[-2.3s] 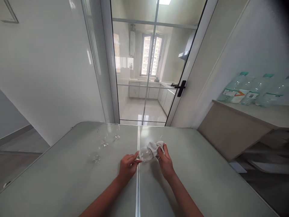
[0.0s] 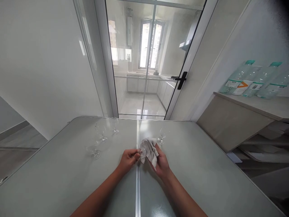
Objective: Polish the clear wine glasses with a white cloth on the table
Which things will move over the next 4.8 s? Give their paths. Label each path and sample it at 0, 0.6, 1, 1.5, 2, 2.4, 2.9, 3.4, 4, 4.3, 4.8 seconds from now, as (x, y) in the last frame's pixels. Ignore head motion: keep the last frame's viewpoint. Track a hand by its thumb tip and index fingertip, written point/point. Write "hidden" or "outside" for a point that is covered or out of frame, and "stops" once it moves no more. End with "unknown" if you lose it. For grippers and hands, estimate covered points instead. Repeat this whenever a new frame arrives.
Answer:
white cloth: (149, 151) (152, 148) (148, 152) (142, 152) (143, 155) (143, 156) (140, 165) (141, 163) (150, 153) (143, 160) (144, 158)
clear wine glass: (144, 151) (144, 154) (148, 159) (141, 150) (135, 150) (134, 149) (134, 150) (131, 150) (129, 146) (132, 149) (132, 150)
left hand: (141, 153)/(139, 160) (142, 158)/(140, 163) (143, 160)/(142, 164) (140, 154)/(139, 161) (140, 157)/(135, 145) (138, 154)/(134, 142) (136, 157)/(137, 143) (134, 156)/(134, 141) (132, 150)/(127, 138) (137, 156)/(132, 142) (139, 158)/(134, 143)
right hand: (153, 144)/(148, 142) (144, 157)/(141, 156) (153, 145)/(150, 144) (146, 150)/(141, 146) unknown

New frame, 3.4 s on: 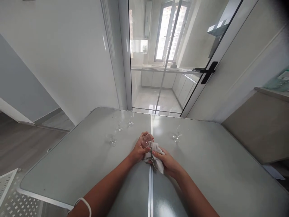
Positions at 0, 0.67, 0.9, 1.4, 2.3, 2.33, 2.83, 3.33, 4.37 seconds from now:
white cloth: (155, 156) (165, 148) (157, 154) (158, 152) (155, 165) (155, 165) (192, 156) (189, 155) (189, 158)
clear wine glass: (147, 142) (144, 138) (148, 141) (148, 142) (154, 149) (155, 149) (206, 139) (196, 138) (192, 136)
left hand: (150, 148)/(149, 134) (148, 142)/(142, 130) (152, 149)/(147, 134) (154, 150)/(149, 136) (156, 160)/(156, 139) (155, 160)/(156, 138) (153, 150)/(153, 138) (155, 150)/(155, 144) (107, 140)/(98, 141)
right hand: (152, 150)/(149, 149) (165, 141)/(162, 142) (157, 145)/(154, 144) (156, 146)/(156, 145) unknown

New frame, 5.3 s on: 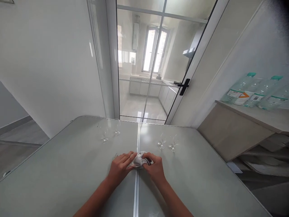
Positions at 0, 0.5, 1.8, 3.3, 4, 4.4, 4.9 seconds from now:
white cloth: (141, 160) (138, 164) (140, 166) (150, 152) (145, 162) (145, 163) (141, 157)
clear wine glass: (135, 162) (135, 165) (136, 171) (137, 162) (138, 169) (144, 171) (137, 161)
left hand: (134, 163)/(136, 155) (133, 166)/(139, 158) (140, 177)/(141, 171) (137, 164)/(138, 158) (133, 173)/(136, 173) (137, 175)/(138, 178) (136, 162)/(136, 172)
right hand: (144, 163)/(141, 159) (138, 168)/(137, 160) (144, 172)/(135, 164) (152, 154)/(151, 154) (140, 173)/(139, 169) (146, 160)/(143, 165) (137, 160)/(138, 162)

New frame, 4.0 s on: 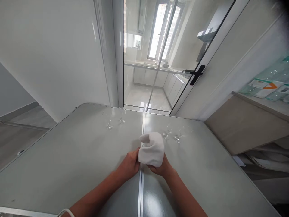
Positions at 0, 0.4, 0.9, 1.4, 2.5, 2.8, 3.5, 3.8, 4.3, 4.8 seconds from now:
white cloth: (152, 149) (152, 151) (147, 145) (143, 165) (145, 145) (137, 149) (149, 161) (143, 174) (194, 147) (186, 154)
clear wine glass: (144, 156) (149, 158) (143, 148) (140, 151) (128, 143) (147, 164) (137, 145) (145, 154) (227, 141) (198, 138)
left hand: (139, 158)/(141, 159) (143, 161)/(144, 163) (142, 149)/(141, 158) (144, 154)/(139, 142) (135, 147)/(126, 135) (145, 165)/(146, 154) (139, 148)/(132, 135) (144, 157)/(142, 144) (134, 144)/(136, 144) (132, 141)/(134, 143)
right hand: (146, 160)/(145, 156) (153, 148)/(149, 152) (144, 147)/(144, 149) (142, 161)/(140, 156) (149, 148)/(147, 144) (139, 158)/(142, 160) (145, 150)/(145, 152) (141, 159)/(138, 158) (205, 137)/(204, 137) (192, 143)/(190, 142)

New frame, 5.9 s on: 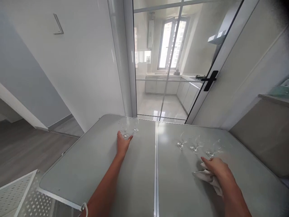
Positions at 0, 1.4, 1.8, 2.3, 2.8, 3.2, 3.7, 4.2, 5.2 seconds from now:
white cloth: hidden (164, 163) (163, 160) (166, 156) (166, 166) (166, 158) (170, 160) (179, 149) (171, 151)
clear wine glass: (125, 130) (159, 162) (152, 163) (163, 157) (162, 158) (162, 159) (163, 161) (161, 162) (166, 163)
left hand: (131, 136)/(121, 130) (163, 171)/(162, 157) (157, 159)/(158, 167) (162, 163)/(162, 152) unknown

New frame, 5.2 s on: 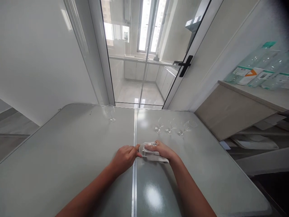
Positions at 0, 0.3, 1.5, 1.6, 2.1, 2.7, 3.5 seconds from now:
white cloth: (149, 138) (147, 138) (143, 145) (140, 149) (139, 151) (144, 158) (142, 169)
clear wine glass: (144, 151) (135, 141) (128, 139) (128, 140) (128, 144) (133, 151) (132, 146)
left hand: (136, 151)/(141, 146) (135, 142)/(136, 139) (130, 140)/(131, 134) (132, 143)/(131, 134) (129, 153)/(136, 140) (137, 162)/(138, 145) (137, 152)/(133, 139)

